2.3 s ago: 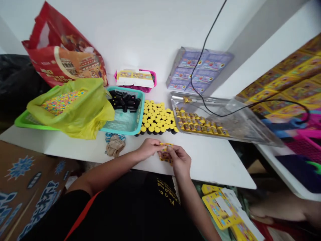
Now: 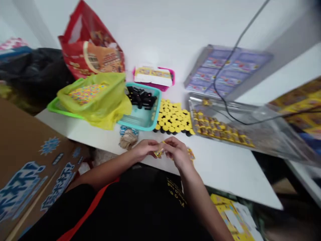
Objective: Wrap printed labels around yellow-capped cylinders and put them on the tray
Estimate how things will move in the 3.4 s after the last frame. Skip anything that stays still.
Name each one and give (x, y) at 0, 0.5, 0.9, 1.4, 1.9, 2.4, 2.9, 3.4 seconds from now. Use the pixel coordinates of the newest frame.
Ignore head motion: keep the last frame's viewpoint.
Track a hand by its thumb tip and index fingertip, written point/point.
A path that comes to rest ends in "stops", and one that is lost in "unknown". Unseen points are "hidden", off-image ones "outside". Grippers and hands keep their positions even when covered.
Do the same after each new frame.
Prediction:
yellow-capped black cylinder: (162, 147) (168, 148) (171, 150) (169, 146) (167, 146) (162, 146) (165, 142) (167, 149)
yellow printed label: (159, 153) (164, 152) (167, 149) (169, 143) (166, 143) (160, 145) (164, 140) (165, 149)
left hand: (163, 147)/(161, 148) (168, 146)/(168, 147) (171, 142)/(170, 145) (169, 141)/(170, 143) (169, 140)/(169, 142) (164, 141)/(167, 143) unknown
right hand: (161, 141)/(164, 144) (166, 149)/(165, 142) (167, 151)/(170, 146) (171, 150)/(170, 144) (166, 149)/(170, 144) (159, 145)/(162, 142) (160, 146)/(164, 141) (163, 149)/(165, 148)

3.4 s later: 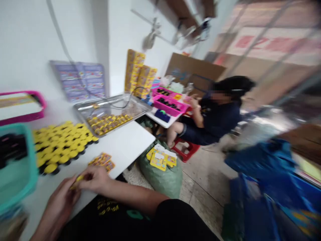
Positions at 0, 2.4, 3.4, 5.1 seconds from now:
yellow-capped black cylinder: (77, 182) (68, 183) (71, 178) (101, 116)
yellow printed label: (74, 185) (65, 181) (70, 176) hidden
left hand: (81, 174)/(80, 178) (64, 174)/(72, 179) (66, 174)/(75, 175) (78, 170)/(78, 177)
right hand: (71, 189)/(79, 181) (62, 190)/(62, 185) (76, 182)/(70, 179) (98, 113)/(102, 114)

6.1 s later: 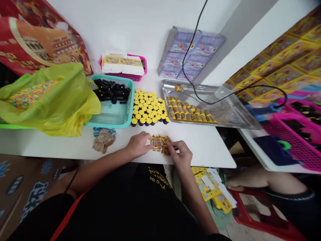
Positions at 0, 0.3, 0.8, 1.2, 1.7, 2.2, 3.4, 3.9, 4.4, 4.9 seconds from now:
yellow printed label: hidden hidden (156, 134) (155, 134) (160, 132) (159, 133) hidden (129, 140) (132, 140) (134, 145)
left hand: (153, 146)/(149, 142) (155, 141)/(152, 140) (157, 136)/(151, 136) (157, 133)/(150, 134) (160, 137)/(156, 138) (157, 133)/(156, 136) (130, 145)/(120, 144) (130, 141)/(127, 143) (136, 145)/(132, 139) (137, 146)/(136, 142)
right hand: (169, 144)/(169, 146) (171, 146)/(170, 148) (160, 137)/(160, 134) (163, 133)/(161, 131) (163, 128)/(163, 132) (162, 131)/(162, 135) unknown

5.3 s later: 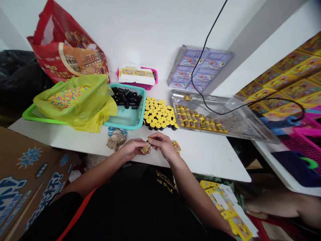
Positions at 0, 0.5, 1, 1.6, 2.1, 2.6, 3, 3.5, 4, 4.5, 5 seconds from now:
yellow-capped black cylinder: (148, 144) (148, 144) (149, 147) (150, 143) (153, 141) stops
yellow printed label: (145, 149) (146, 150) (147, 152) (147, 146) (150, 137) (152, 136) (152, 135) (151, 136) stops
left hand: (149, 144)/(147, 145) (149, 141)/(150, 146) (150, 143)/(150, 147) (149, 137)/(151, 143) (151, 138)/(151, 136) (153, 133)/(154, 136) (152, 132)/(154, 136) (152, 133)/(154, 137) (154, 135)/(155, 138) (154, 137)/(156, 140) (155, 137)/(153, 139)
right hand: (148, 140)/(149, 139) (151, 142)/(152, 140) (150, 145)/(154, 143) (150, 146)/(152, 141) (150, 145)/(153, 137) (153, 144)/(153, 136) (153, 144)/(152, 138) (153, 143)/(153, 136) (154, 144)/(154, 137) (156, 144)/(155, 139) (158, 142)/(156, 139)

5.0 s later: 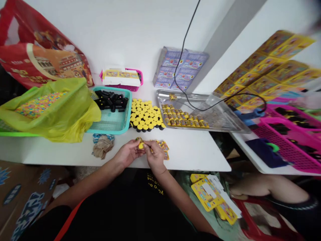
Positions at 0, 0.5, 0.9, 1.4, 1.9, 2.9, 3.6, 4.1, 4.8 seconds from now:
yellow-capped black cylinder: (140, 144) (164, 124) (175, 108) hidden hidden hidden hidden hidden hidden
yellow printed label: (139, 141) (163, 123) hidden hidden hidden hidden hidden hidden hidden
yellow printed label: hidden hidden hidden hidden hidden (149, 139) (134, 150) (126, 148) (128, 146)
left hand: (141, 141)/(140, 142) (145, 135)/(143, 139) (148, 139)/(145, 143) (145, 142)/(139, 148) (152, 143)/(149, 143) (152, 135)/(149, 137) (136, 147)/(134, 146) (128, 143)/(123, 148) (113, 148)/(114, 142)
right hand: (145, 145)/(143, 143) (163, 125)/(166, 124) (175, 104)/(177, 105) (174, 128)/(174, 129) (168, 149)/(168, 150) (152, 138)/(155, 140) (152, 145)/(151, 141) (128, 141)/(128, 145) (128, 146)/(132, 141)

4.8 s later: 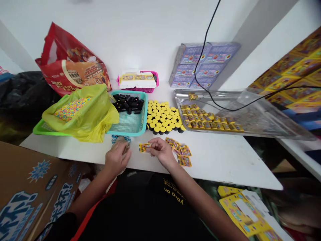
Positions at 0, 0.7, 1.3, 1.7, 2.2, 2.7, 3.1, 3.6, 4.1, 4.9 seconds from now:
yellow-capped black cylinder: hidden hidden (161, 144) (160, 150) (159, 150) (159, 147) (158, 149) (157, 153) (159, 150) (161, 148)
yellow printed label: (145, 148) (129, 152) (144, 147) (151, 152) (151, 152) (154, 156) (153, 157) (153, 159) (156, 157) (158, 145)
left hand: (130, 149)/(131, 143) (133, 152)/(130, 156) (148, 150)/(144, 150) (156, 155)/(153, 153) (158, 158)/(153, 155) (158, 153)/(157, 152) (157, 149)/(156, 152) (158, 151)/(157, 155) (158, 148)/(160, 149) (161, 143)/(160, 143)
right hand: (146, 148)/(149, 143) (146, 138)/(144, 133) (156, 145)/(156, 142) (156, 152)/(156, 150) (153, 147)/(157, 149) (152, 144)/(156, 148) (159, 143)/(154, 146) (160, 151)/(158, 150) (156, 153)/(153, 144) (163, 153)/(163, 144)

